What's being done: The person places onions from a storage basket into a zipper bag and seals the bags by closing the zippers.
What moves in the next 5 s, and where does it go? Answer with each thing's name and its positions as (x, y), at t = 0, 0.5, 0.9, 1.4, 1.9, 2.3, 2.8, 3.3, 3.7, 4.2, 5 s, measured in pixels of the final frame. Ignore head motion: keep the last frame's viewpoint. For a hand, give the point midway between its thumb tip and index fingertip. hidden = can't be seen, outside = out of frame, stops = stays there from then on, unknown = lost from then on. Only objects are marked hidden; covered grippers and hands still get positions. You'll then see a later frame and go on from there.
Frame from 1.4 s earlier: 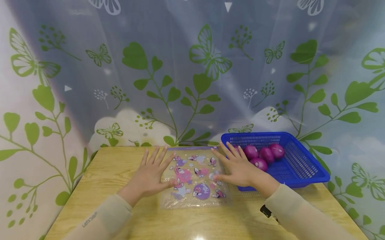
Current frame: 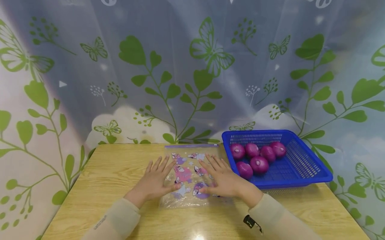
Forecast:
clear zipper bag with pink and purple cartoon print: (194, 174) (194, 174) (194, 174) (194, 174) (194, 174) (194, 174) (193, 174) (190, 176) (189, 178) stops
left hand: (179, 170) (180, 174) (180, 177) (180, 179) (182, 179) (184, 181) (181, 185) (178, 184) (176, 181) (175, 179) (172, 184)
right hand: (199, 171) (198, 177) (200, 179) (201, 179) (202, 178) (203, 179) (201, 184) (199, 189) (196, 193) (194, 198) (199, 179)

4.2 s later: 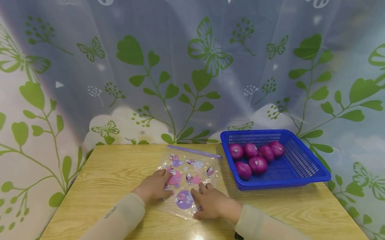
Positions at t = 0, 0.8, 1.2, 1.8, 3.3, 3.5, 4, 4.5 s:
clear zipper bag with pink and purple cartoon print: (187, 179) (186, 181) (186, 182) (182, 183) (180, 184) (180, 184) (178, 183) (178, 181)
left hand: (174, 180) (170, 185) (168, 188) (167, 181) (168, 190) (167, 191) (167, 186) (167, 180)
right hand: (193, 199) (198, 179) (199, 182) (196, 189) (199, 180) (200, 180) (200, 183) (199, 187)

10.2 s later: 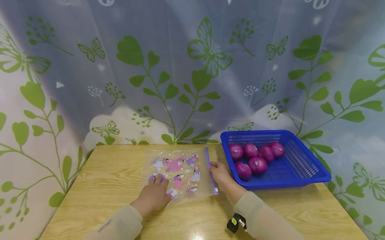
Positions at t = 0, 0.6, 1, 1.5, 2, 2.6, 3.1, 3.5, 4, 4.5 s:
left hand: (171, 185) (171, 185) (174, 185) (187, 182) (195, 172) (198, 170) (198, 171) (197, 172) (195, 173) (193, 174)
right hand: (209, 164) (204, 163) (202, 162) (200, 162) (197, 164) (197, 164) (197, 165) (197, 165) (196, 167) (196, 169)

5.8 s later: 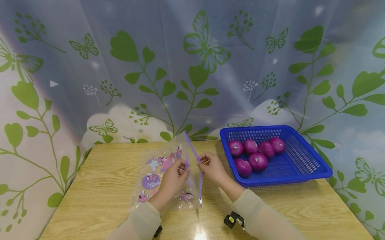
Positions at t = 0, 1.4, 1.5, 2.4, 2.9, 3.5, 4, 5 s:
clear zipper bag with pink and purple cartoon print: (168, 173) (175, 169) (176, 169) (179, 169) (179, 169) (182, 169) (182, 171) (184, 172)
left hand: (189, 166) (172, 160) (171, 161) (168, 163) (167, 163) (169, 163) (174, 160) (180, 160)
right hand: (198, 160) (207, 156) (207, 155) (214, 154) (216, 152) (218, 153) (216, 153) (213, 154)

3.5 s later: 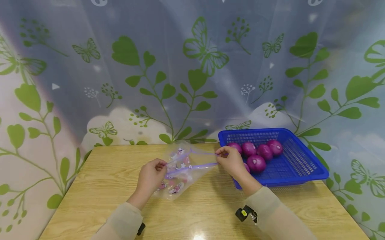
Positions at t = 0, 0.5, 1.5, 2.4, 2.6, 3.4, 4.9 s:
left hand: (168, 164) (173, 162) (179, 161) (182, 162) (182, 162) (184, 163) (189, 162)

